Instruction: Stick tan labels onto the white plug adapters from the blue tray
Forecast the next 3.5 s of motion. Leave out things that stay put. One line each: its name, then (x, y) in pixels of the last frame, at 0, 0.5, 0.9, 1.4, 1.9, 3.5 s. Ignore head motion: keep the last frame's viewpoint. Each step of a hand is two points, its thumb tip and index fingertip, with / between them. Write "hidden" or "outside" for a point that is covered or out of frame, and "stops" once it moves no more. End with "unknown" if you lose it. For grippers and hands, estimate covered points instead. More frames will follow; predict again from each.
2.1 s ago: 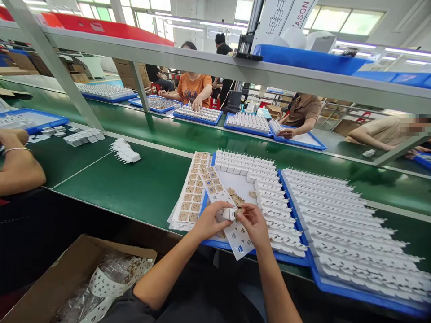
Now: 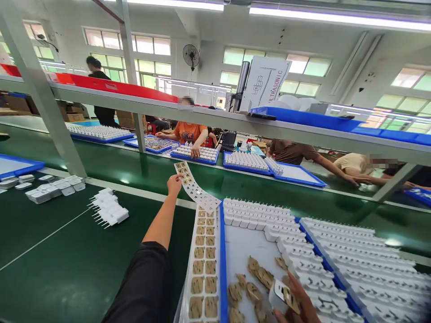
white plug adapter: hidden hidden hidden outside outside (305, 322)
partly used label sheet: (193, 188) (194, 190) (189, 183) (301, 267) (261, 302) (261, 302)
left hand: (183, 177)/(181, 175) (184, 185)/(180, 174) (184, 170)/(177, 162) (280, 255)/(278, 228) (198, 229)/(192, 231) (188, 210)/(189, 215)

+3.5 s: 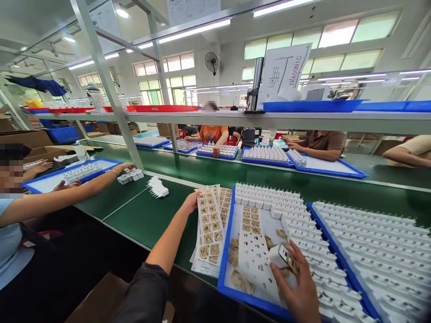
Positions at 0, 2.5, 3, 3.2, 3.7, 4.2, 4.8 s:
full sheet of tan labels: (209, 222) (198, 173) (196, 213) (203, 200) (213, 217) (219, 220) (219, 220)
left hand: (205, 188)/(206, 192) (197, 176)/(197, 171) (196, 209)/(195, 201) (197, 208)/(196, 201) (211, 216)/(202, 203) (218, 226)/(216, 209) (221, 221)/(216, 212)
right hand: (273, 260)/(288, 241) (273, 254)/(291, 240) (268, 264)/(284, 243) (270, 269)/(288, 247) (272, 276)/(287, 251) (270, 273)/(284, 248) (270, 270)/(282, 246)

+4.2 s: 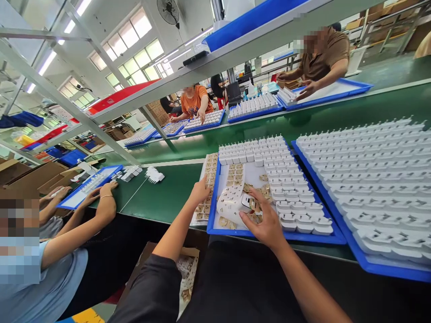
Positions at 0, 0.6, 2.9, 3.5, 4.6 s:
full sheet of tan labels: (207, 184) (207, 183) (161, 117) (161, 117) hidden
left hand: (210, 189)/(206, 176) (211, 184)/(208, 178) (193, 151)/(193, 151) (206, 180)/(204, 174) (204, 185)/(204, 179)
right hand: (243, 211)/(250, 189) (243, 209)/(250, 187) (252, 203)/(260, 184) (244, 204)/(254, 183) (241, 205)/(250, 185)

